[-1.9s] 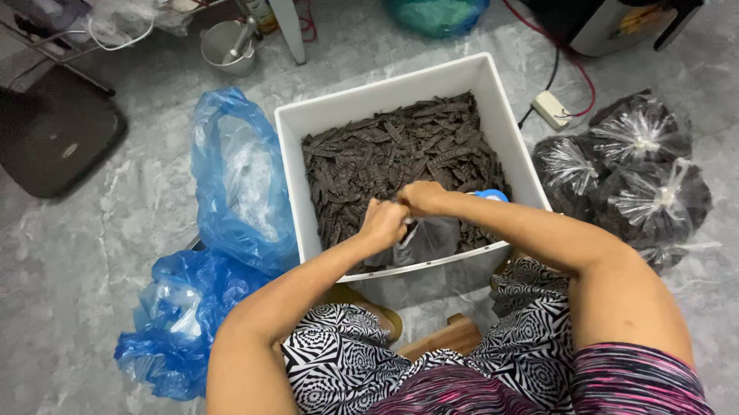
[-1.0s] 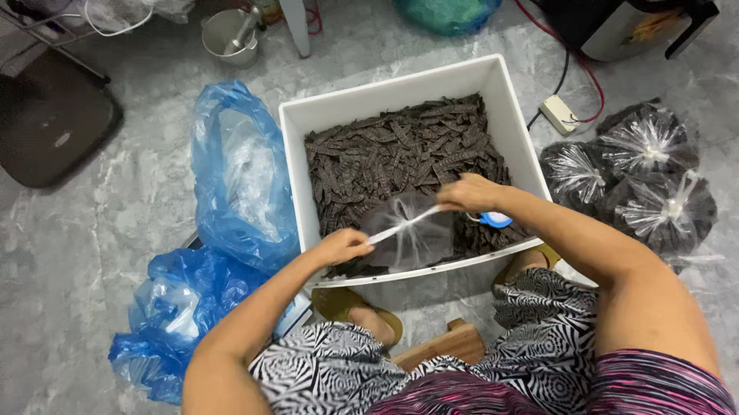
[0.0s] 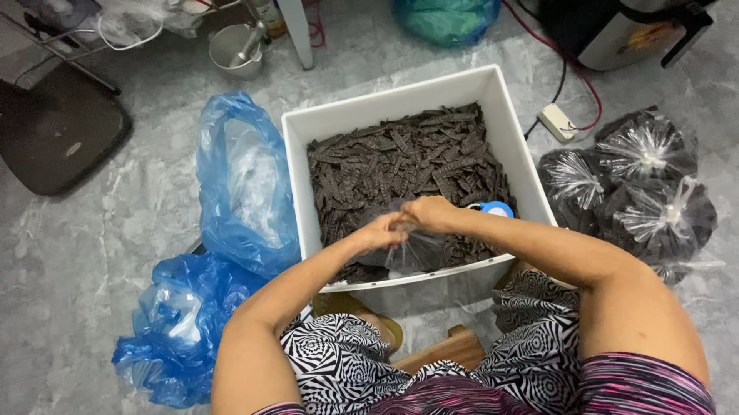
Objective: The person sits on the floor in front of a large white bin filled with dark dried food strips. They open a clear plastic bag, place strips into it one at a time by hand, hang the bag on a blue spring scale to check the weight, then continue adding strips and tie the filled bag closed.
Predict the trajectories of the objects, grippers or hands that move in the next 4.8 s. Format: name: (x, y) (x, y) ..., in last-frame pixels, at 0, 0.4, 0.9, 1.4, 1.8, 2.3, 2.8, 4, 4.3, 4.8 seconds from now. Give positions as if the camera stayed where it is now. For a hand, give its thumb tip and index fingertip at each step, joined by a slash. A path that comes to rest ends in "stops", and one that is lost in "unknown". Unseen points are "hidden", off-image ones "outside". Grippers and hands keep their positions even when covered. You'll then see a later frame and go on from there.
filled clear plastic bag with knotted handles: (410, 246) (411, 241) (412, 245) (401, 246) (401, 248) (391, 238) (406, 215) (646, 318) hidden hidden
left hand: (410, 234)/(412, 222) (408, 220)/(415, 224) (404, 231)/(407, 229) (403, 232)/(406, 223) (398, 232)/(397, 223) (384, 238)/(377, 242) (393, 248)/(385, 251) (403, 264)/(395, 257) (357, 214)/(352, 215) (301, 230)/(296, 228)
right hand: (407, 221)/(407, 216) (408, 223)/(416, 222) (402, 220)/(396, 212) (403, 226)/(392, 222) (401, 228)/(395, 231) (387, 240)/(388, 229) (373, 211)/(374, 203) (644, 303)/(659, 313) (592, 231)/(602, 218) (472, 249)/(459, 231)

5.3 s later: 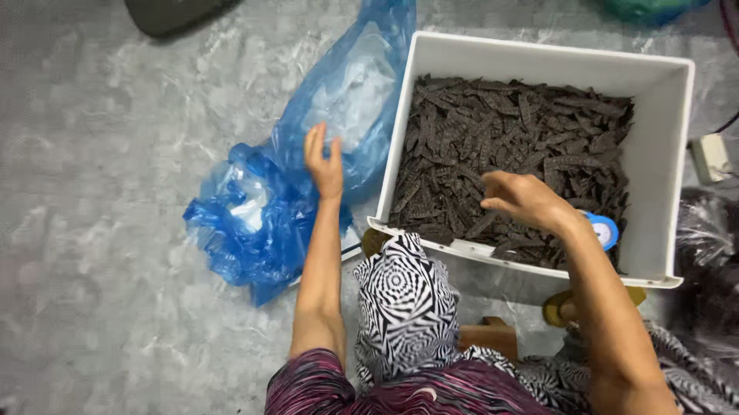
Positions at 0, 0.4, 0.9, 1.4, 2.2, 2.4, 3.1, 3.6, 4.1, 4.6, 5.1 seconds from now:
open clear plastic bag: hidden (360, 84) (435, 145) (522, 139) (562, 166) (524, 167) (447, 178) (518, 190) (493, 202) (427, 197) (464, 228)
left hand: (347, 142)/(335, 129) (339, 98)/(334, 76) (442, 89)/(453, 73) (518, 111)/(532, 67) (494, 133)/(474, 144) (492, 127)/(476, 140) (494, 176)/(509, 187) (471, 207)/(487, 182) (453, 192)/(481, 196) (391, 143)/(403, 130) (401, 234)/(424, 222)
right hand: (482, 207)/(483, 182) (441, 181)/(445, 149) (443, 160)/(500, 97) (531, 170)/(537, 152) (507, 162)/(543, 146) (530, 164)/(568, 153) (455, 185)/(458, 175) (553, 176)/(597, 156) (471, 214)/(519, 165) (438, 228)/(432, 201) (469, 141)/(475, 124)

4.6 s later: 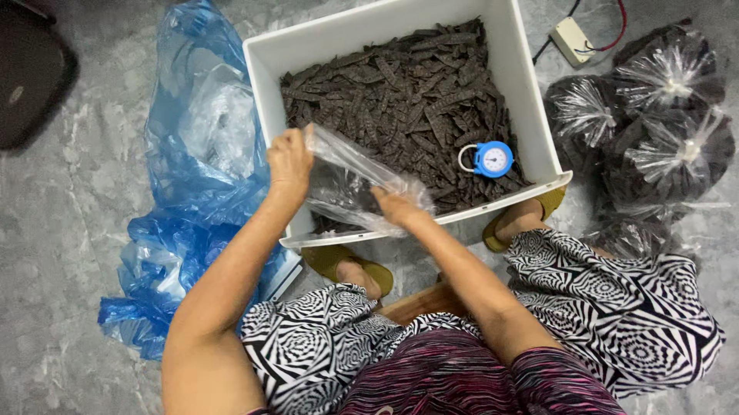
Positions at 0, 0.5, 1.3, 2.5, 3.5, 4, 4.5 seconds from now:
open clear plastic bag: (360, 184) (400, 200) (339, 218) (340, 99) (331, 112) stops
left hand: (300, 150)/(306, 134) (347, 232)/(362, 211) (292, 280)/(292, 253) (311, 151)/(301, 128) (302, 145)/(294, 130) stops
right hand: (385, 207)/(370, 184) (371, 117)/(369, 98) (336, 138)/(347, 106) (414, 170)/(414, 159) (375, 178)/(390, 168) (371, 145)/(385, 137) (388, 144)/(397, 135)

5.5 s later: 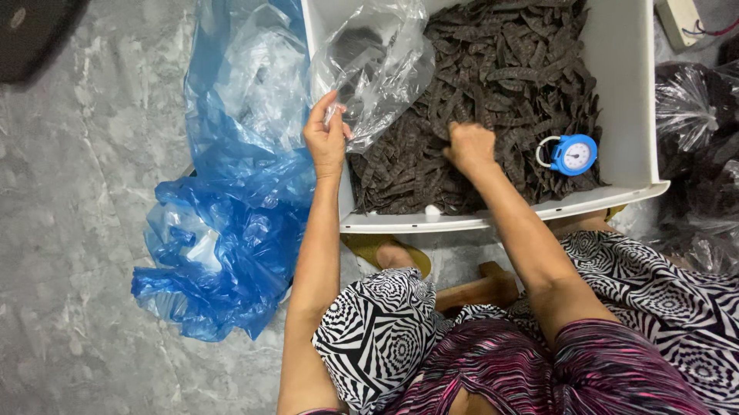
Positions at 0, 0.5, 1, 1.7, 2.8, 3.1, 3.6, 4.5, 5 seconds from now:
open clear plastic bag: (374, 71) (376, 67) (401, 85) (387, 82) (380, 79) stops
handful of dark dried strips: (460, 124) (407, 87) (399, 103) hidden hidden hidden hidden hidden hidden
handful of dark dried strips: hidden hidden hidden hidden (457, 108) (497, 113) (496, 103) (449, 105) (481, 127)
left hand: (338, 111)/(334, 93) (347, 114)/(343, 96) (347, 115)/(331, 84) (337, 115)/(314, 84) stops
right hand: (442, 154)/(457, 134) (400, 93)/(396, 89) (406, 112)/(405, 109) (458, 136)/(470, 126) (449, 122)/(469, 111) (488, 109)/(494, 94) (488, 101)/(483, 91) (443, 124)/(462, 107) (473, 128)/(471, 125)

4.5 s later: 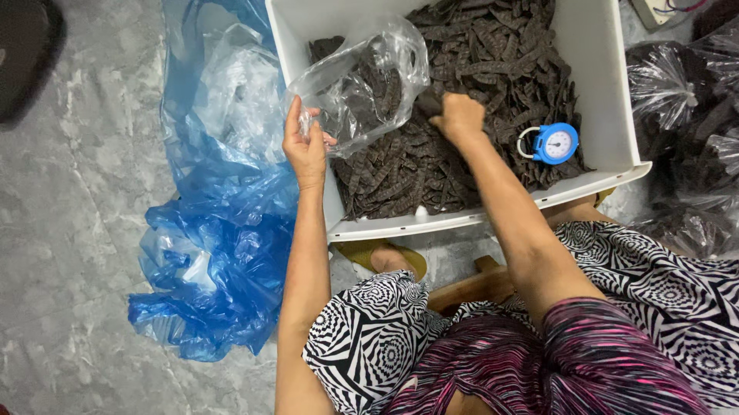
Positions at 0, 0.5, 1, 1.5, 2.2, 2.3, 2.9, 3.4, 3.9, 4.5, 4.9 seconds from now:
handful of dark dried strips: (433, 104) (466, 122) (389, 113) (370, 74) hidden hidden hidden hidden hidden hidden hidden
handful of dark dried strips: hidden hidden hidden hidden hidden hidden hidden hidden hidden (437, 95) (429, 124)
right hand: (429, 123)/(446, 104) (458, 124)/(456, 122) (375, 103)/(371, 109) (383, 81)/(381, 70) (367, 172)/(362, 166) (400, 160)/(390, 153) (450, 129)/(441, 121) (453, 138)/(453, 115) (421, 110)/(431, 97) (423, 114)/(448, 98) (431, 138)/(441, 126)

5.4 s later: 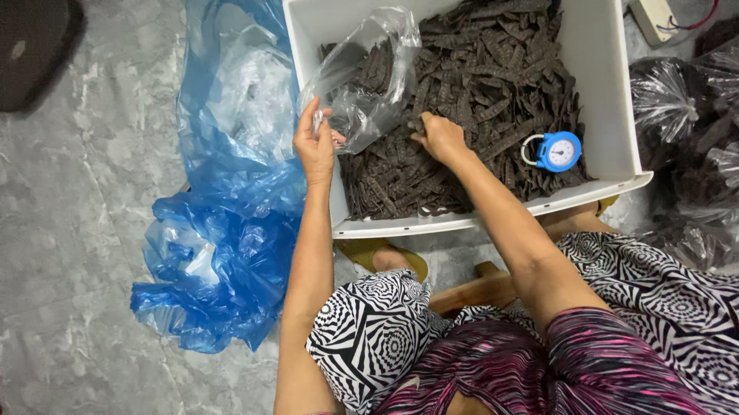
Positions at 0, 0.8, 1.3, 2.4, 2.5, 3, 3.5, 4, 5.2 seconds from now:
handful of dark dried strips: (420, 127) (398, 98) (372, 69) hidden hidden hidden hidden hidden hidden
handful of dark dried strips: hidden hidden hidden hidden (451, 120) (442, 153) (399, 137) (452, 136) hidden
right hand: (412, 136)/(422, 118) (388, 106)/(391, 108) (381, 53)/(378, 60) (430, 150)/(443, 136) (442, 138)/(456, 128) (431, 166)/(444, 156) (388, 148)/(411, 134) (438, 141)/(437, 135) (415, 195)/(396, 186)

